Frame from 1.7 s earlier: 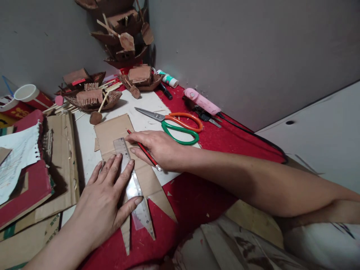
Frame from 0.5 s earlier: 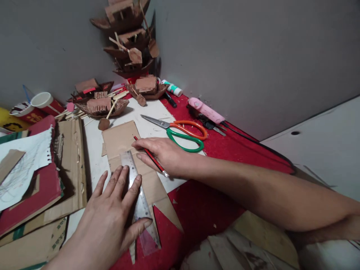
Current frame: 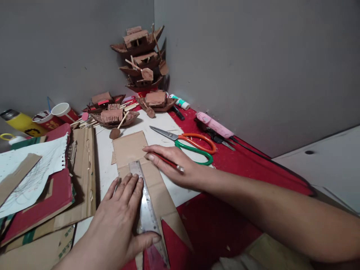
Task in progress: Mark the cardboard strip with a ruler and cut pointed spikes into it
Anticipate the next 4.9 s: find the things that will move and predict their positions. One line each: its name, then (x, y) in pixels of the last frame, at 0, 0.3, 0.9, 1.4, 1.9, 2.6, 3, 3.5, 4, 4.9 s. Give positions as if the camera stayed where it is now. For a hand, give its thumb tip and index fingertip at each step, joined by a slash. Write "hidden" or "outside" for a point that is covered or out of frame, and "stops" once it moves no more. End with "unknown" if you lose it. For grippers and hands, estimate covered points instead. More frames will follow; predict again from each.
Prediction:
clear plastic ruler: (147, 211) (146, 210) (145, 207) (146, 207) (146, 206) (143, 203) (137, 184) (135, 178) (137, 178) (141, 189)
red pencil: (164, 159) (165, 149) (156, 147) (154, 149) (153, 149) (162, 143) (161, 144) (165, 143) stops
left hand: (156, 235)/(144, 182) (153, 235)/(144, 180) (151, 238)/(145, 180) (150, 236)/(145, 180) (151, 236)/(145, 179) (151, 223)/(143, 174) (140, 193)/(135, 164) (136, 188)/(134, 164) (136, 189)/(136, 164) (138, 191)/(136, 165)
right hand: (150, 158)/(141, 151) (147, 151)/(143, 156) (141, 155)/(142, 159) (140, 157)/(141, 160) (141, 156)/(141, 160) (146, 149)/(146, 152) (147, 145)/(142, 145) stops

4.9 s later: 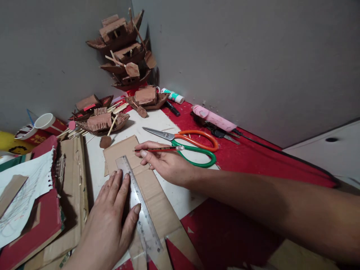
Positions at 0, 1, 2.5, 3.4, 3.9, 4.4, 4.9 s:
clear plastic ruler: (139, 204) (140, 210) (139, 213) (138, 218) (140, 223) (133, 180) (130, 168)
red pencil: (159, 149) (159, 150) (133, 138) (144, 131) (160, 225) (171, 188) (158, 164)
left hand: (135, 206)/(130, 176) (134, 209)/(132, 180) (140, 207)/(128, 173) (142, 211)/(128, 179) (132, 205)/(125, 180) (132, 202)/(117, 178) (134, 202)/(118, 175)
right hand: (141, 153)/(135, 151) (140, 155)/(134, 153) (126, 153)/(126, 157) (120, 142)/(121, 146) (150, 252)/(140, 216) (167, 182)/(154, 172) (152, 158)/(143, 153)

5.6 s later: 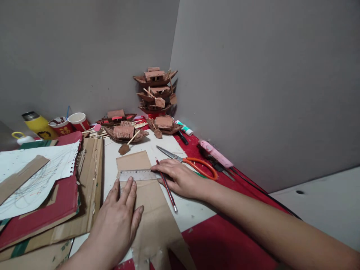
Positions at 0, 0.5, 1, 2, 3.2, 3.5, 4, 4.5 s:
spiked cardboard strip: (150, 208) (161, 239) (159, 232) (158, 217) stops
clear plastic ruler: (144, 176) (153, 193) (150, 190) (150, 190) (152, 188) (154, 188) (151, 190) (150, 191)
red pencil: (166, 185) (182, 206) (179, 198) (185, 202) (180, 162) (189, 152) (186, 194) (189, 192)
scissors with green and orange handles: (187, 163) (187, 163) (187, 163) (187, 163) (187, 165) (191, 154) (197, 153) (197, 153)
left hand: (139, 206)/(136, 183) (145, 232)/(143, 204) (150, 235)/(148, 199) (150, 239)/(147, 201) (155, 238)/(144, 201) (154, 241)/(144, 201) (154, 241)/(145, 202) (149, 239)/(145, 202)
right hand: (160, 178)/(150, 170) (170, 197)/(160, 188) (167, 188)/(155, 186) (171, 190)/(166, 186) (181, 154)/(176, 153) (188, 144)/(186, 142) (170, 190)/(164, 181) (174, 187)/(168, 182)

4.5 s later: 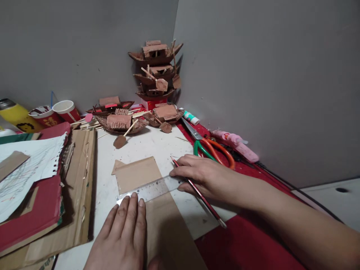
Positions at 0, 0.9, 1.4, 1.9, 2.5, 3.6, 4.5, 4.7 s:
red pencil: (198, 192) (198, 194) (198, 194) (198, 194) (197, 194) (136, 170) (141, 163) (145, 162)
left hand: (150, 248)/(144, 205) (126, 232)/(142, 206) unknown
right hand: (179, 186)/(172, 179) (178, 186)/(170, 180) (177, 186)/(170, 180) (177, 186)/(170, 180) (177, 185)/(170, 179) (123, 189)/(124, 190) (133, 183)/(134, 187) (137, 181)/(139, 185)

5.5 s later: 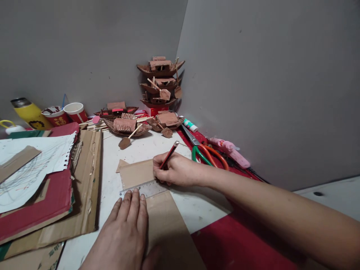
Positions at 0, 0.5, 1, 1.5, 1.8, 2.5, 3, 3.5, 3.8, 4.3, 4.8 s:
spiked cardboard strip: (161, 224) (161, 224) (161, 224) (161, 224) (161, 224) (191, 233) (188, 230) (209, 240) (146, 104) (51, 182) (7, 185)
clear plastic ruler: (152, 188) (152, 187) (153, 187) (164, 197) (180, 151) (166, 156) (164, 160) (198, 196) (198, 196) (198, 196) (167, 164)
red pencil: (166, 159) (176, 158) (200, 160) (204, 199) (226, 166) (180, 175) (180, 176) (215, 156) hidden (204, 179) (132, 208)
left hand: (154, 243)/(146, 200) (154, 244)/(146, 200) (155, 244)/(147, 201) (151, 229)/(149, 195) (120, 183)/(115, 169) (146, 208)/(141, 194) (150, 211)/(146, 197) (140, 202)/(140, 193) (138, 199)/(139, 189) (123, 193)/(119, 189) (106, 179)/(105, 185)
right hand: (158, 175)/(160, 177) (165, 173)/(168, 176) (170, 160)/(169, 168) (189, 198)/(180, 190) (188, 165)/(182, 161) (165, 173)/(162, 150) (166, 190)/(153, 153) (175, 171)/(173, 156) (246, 77)/(220, 105) (164, 157)/(158, 160) (169, 170)/(161, 154)

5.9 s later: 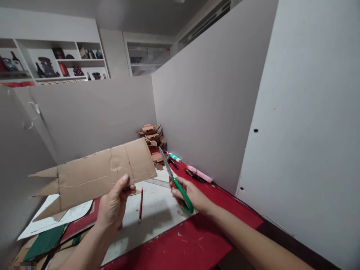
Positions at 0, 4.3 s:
spiked cardboard strip: (96, 175) (118, 167)
scissors with green and orange handles: (175, 182) (168, 183)
left hand: (128, 175)/(126, 180) (149, 159)/(153, 171)
right hand: (169, 189)/(171, 187) (160, 179)/(165, 189)

